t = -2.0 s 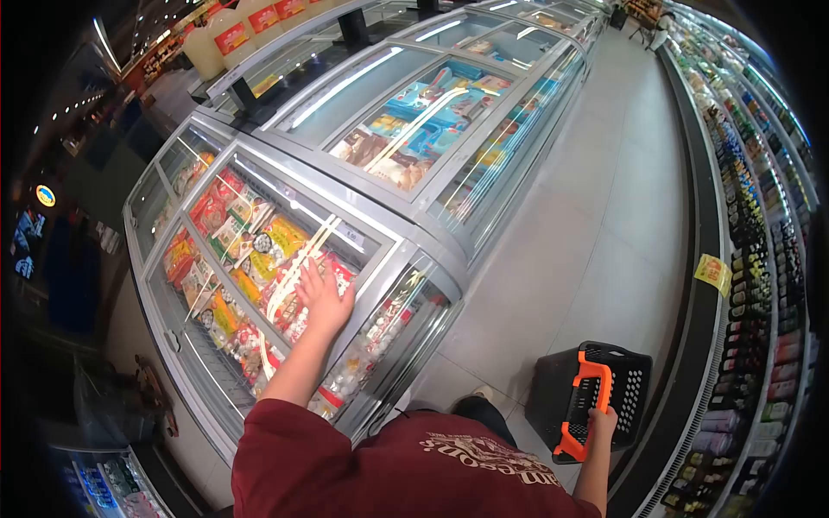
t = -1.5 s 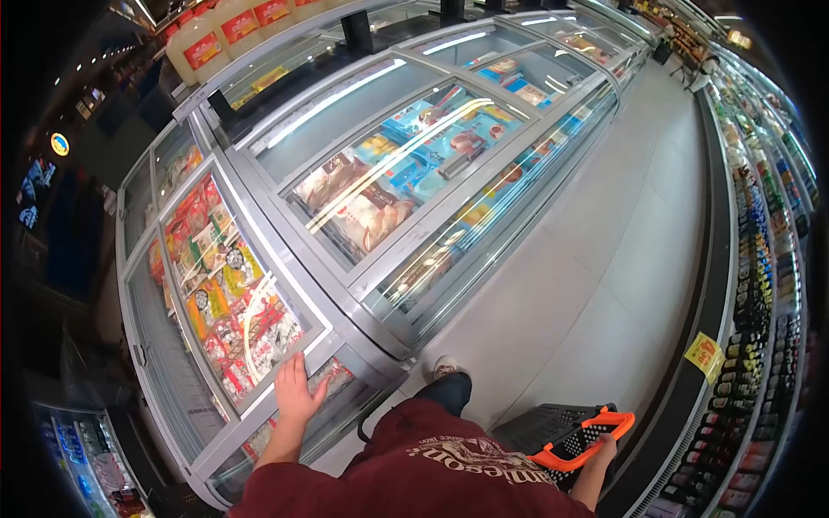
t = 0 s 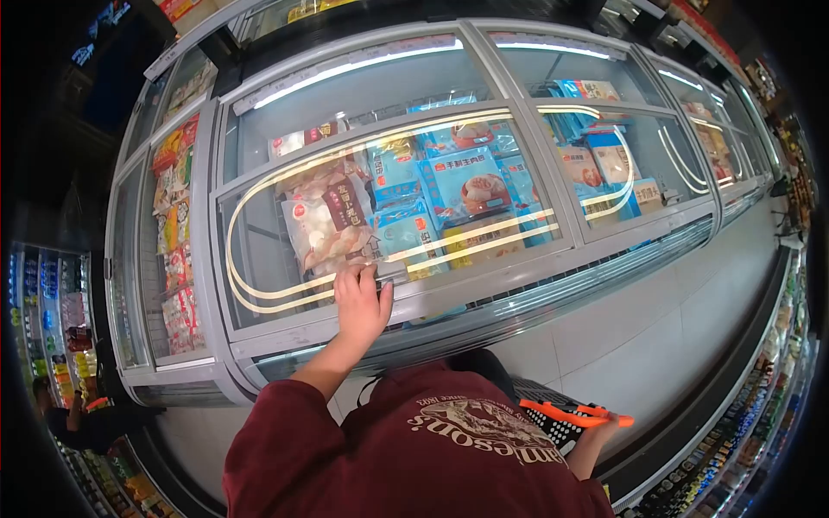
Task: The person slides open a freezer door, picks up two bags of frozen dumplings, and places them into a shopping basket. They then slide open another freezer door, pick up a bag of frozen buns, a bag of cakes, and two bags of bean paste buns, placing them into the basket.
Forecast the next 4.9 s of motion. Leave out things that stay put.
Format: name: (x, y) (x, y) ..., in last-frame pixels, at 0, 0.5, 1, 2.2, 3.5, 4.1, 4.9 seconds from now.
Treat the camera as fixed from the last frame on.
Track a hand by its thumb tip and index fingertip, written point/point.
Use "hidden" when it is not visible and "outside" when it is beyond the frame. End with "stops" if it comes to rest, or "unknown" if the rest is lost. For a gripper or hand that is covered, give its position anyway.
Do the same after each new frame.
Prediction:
black shopping basket with orange handle: (554, 417) (579, 360) (590, 342) (550, 365) stops
sliding glass freezer door: (389, 214) (383, 218) (374, 222) (332, 133) (338, 110) stops
white and maroon bags of frozen dumplings: (330, 218) (330, 218) (330, 218) (330, 218) (327, 226) (332, 224) (300, 245)
left hand: (387, 287)/(372, 266) (385, 284)/(374, 265) (382, 287)/(371, 268) (343, 147)/(344, 130) (305, 219)/(307, 229) (306, 214)/(301, 215) (303, 226)/(314, 223)
right hand: (612, 413)/(611, 408) (643, 317)/(641, 321) (651, 301)/(648, 305) (353, 143)/(358, 115) (352, 198)/(363, 203) (356, 195)/(359, 194) (282, 219)/(274, 221)

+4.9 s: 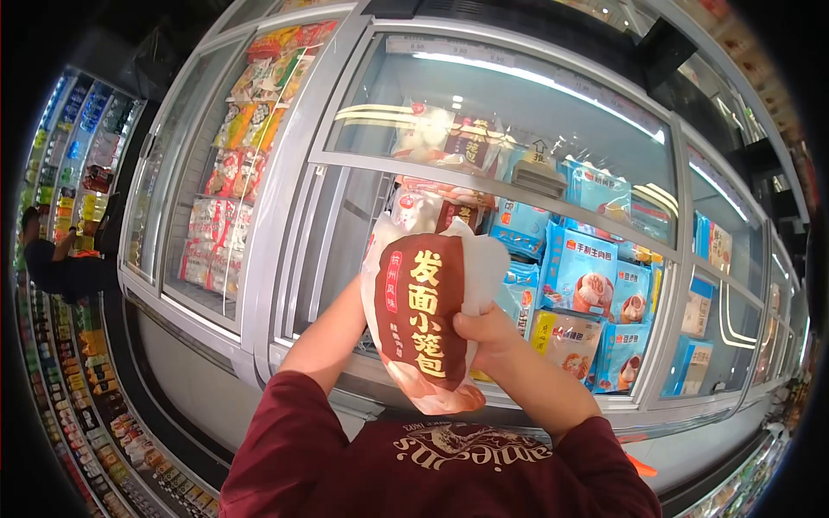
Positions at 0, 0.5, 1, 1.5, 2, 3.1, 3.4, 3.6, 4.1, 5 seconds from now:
white and maroon bags of frozen dumplings: (430, 311) (495, 396) (526, 451) (548, 481) outside (532, 443) (527, 438) (526, 436) (551, 478) hidden
left hand: (422, 254)/(434, 253) (451, 394)/(468, 367) (464, 486)/(464, 424) (517, 515)/(555, 482) outside (549, 433)/(544, 427) (540, 426)/(535, 422) (535, 430)/(542, 415) outside (437, 370)/(426, 362)
right hand: (456, 322)/(423, 284) (633, 420)/(607, 377) (663, 432)/(654, 415) (651, 496)/(642, 485) outside (525, 459)/(522, 456) (520, 454)/(518, 449) (523, 452)/(517, 455) (536, 498)/(538, 493) (539, 353)/(553, 337)

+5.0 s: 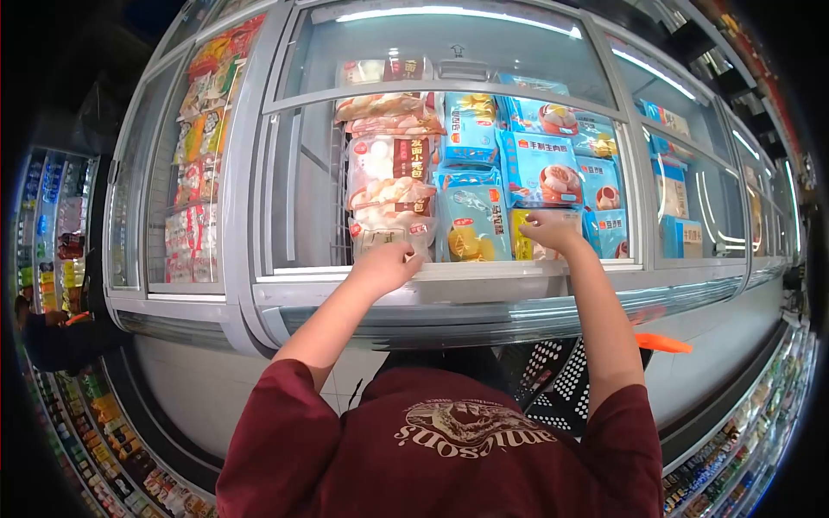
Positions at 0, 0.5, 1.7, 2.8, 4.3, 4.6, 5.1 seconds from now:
light blue bags of yellow cakes: (473, 220) (475, 227) (405, 187) (457, 214) (408, 184) (362, 166) (411, 147)
left hand: (420, 258)/(409, 259) (466, 216)/(444, 218) (398, 171)/(389, 171) (436, 190)/(423, 205) (354, 180)/(382, 178) (325, 243)/(327, 198) (316, 167)/(362, 129)
right hand: (520, 230)/(529, 216) (483, 220)/(496, 223) (473, 211)/(493, 209) (472, 192)/(459, 202) (425, 151)/(402, 148) (414, 157)/(360, 72) (441, 110)/(420, 49)

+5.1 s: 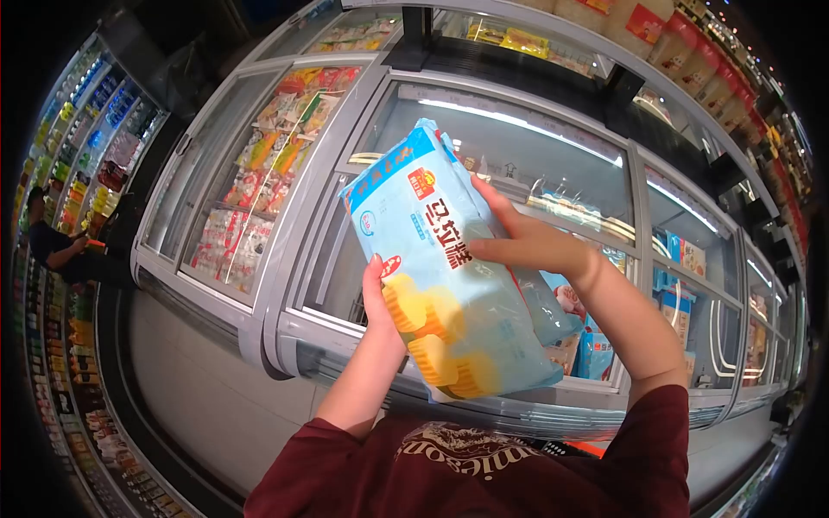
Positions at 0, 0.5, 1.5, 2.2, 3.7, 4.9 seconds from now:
light blue bags of yellow cakes: (447, 265) (503, 189) (498, 313) (498, 376) (524, 468) (546, 501)
left hand: (375, 255)/(416, 233) (479, 134)/(493, 147) (479, 266)/(488, 275) (472, 384)/(482, 341) (537, 465)/(532, 456) outside/(540, 511)
right hand: (475, 250)/(477, 185) (555, 175)/(536, 158) (546, 300)/(527, 291) (547, 426)/(553, 373) (538, 480)/(539, 471) (546, 517)/(550, 505)

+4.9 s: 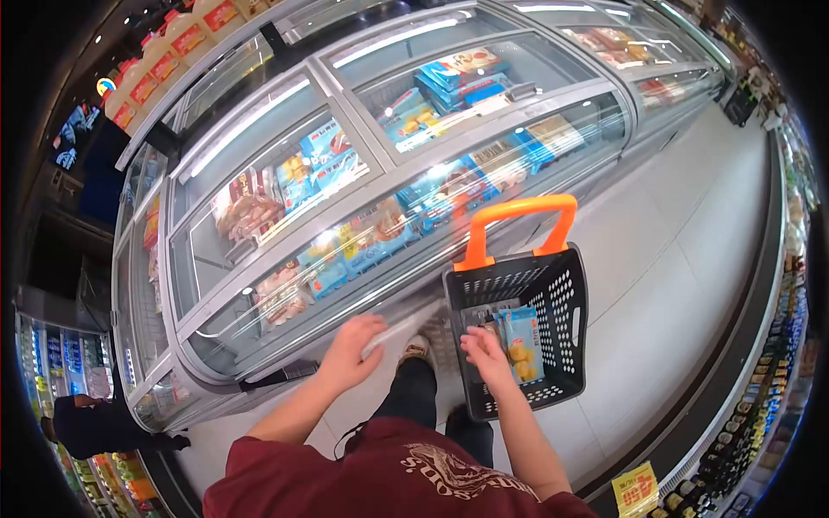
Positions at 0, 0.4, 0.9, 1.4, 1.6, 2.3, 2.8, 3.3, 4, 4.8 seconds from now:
black shopping basket with orange handle: (518, 330) (487, 309) (476, 312) (570, 314) (606, 307) (626, 240) (642, 171) (637, 143) (618, 143) (618, 143)
sliding glass freezer door: (479, 88) (479, 88) (479, 88) (479, 88) (479, 88) (479, 88) (479, 88) (479, 88) (467, 97) (426, 76)
left hand: (380, 348)/(384, 327) (293, 253)/(266, 217) (294, 252)/(267, 218) (297, 251)/(273, 221) (341, 259)/(322, 233) (439, 153)/(430, 126) (528, 95)/(512, 73) (521, 96)/(510, 79) (484, 119)/(455, 100) (426, 76)/(405, 64)
right hand: (469, 344)/(469, 330) (509, 205)/(500, 206) (463, 274)/(470, 273) (580, 255)/(586, 254) (617, 242)/(621, 245) (661, 180)/(658, 185) (657, 130)/(652, 134) (636, 118)/(630, 117) (500, 90)/(496, 82) (445, 52)/(445, 49)

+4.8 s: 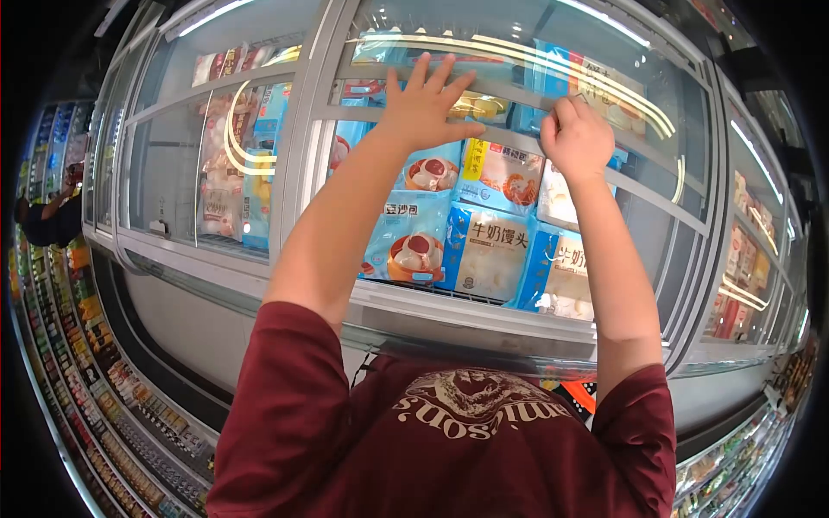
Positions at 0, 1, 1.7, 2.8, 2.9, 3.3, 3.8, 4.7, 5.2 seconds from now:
blue bag of bean paste buns: (408, 240) (404, 233) (409, 239) (550, 223) (553, 227) (557, 228) (556, 231) (632, 323) (610, 412)
blue bag of bean paste buns: hidden hidden hidden (406, 242) (406, 242) (406, 242) (414, 245) (430, 213) (380, 327)
left hand: (477, 130)/(469, 73) (393, 210)/(383, 205) (381, 205)/(346, 198) (338, 170)/(344, 182) (339, 171)/(345, 182) (403, 202)/(400, 180) (412, 231)/(407, 209) (356, 233)/(366, 211) (272, 379)/(261, 295)
right hand: (553, 117)/(558, 113) (450, 196)/(463, 179) (433, 220)/(435, 222) (581, 222)/(590, 212) (580, 224)/(590, 216) (581, 226)/(593, 219) (576, 229)/(586, 218) (690, 310)/(681, 278) (669, 278)/(640, 222)

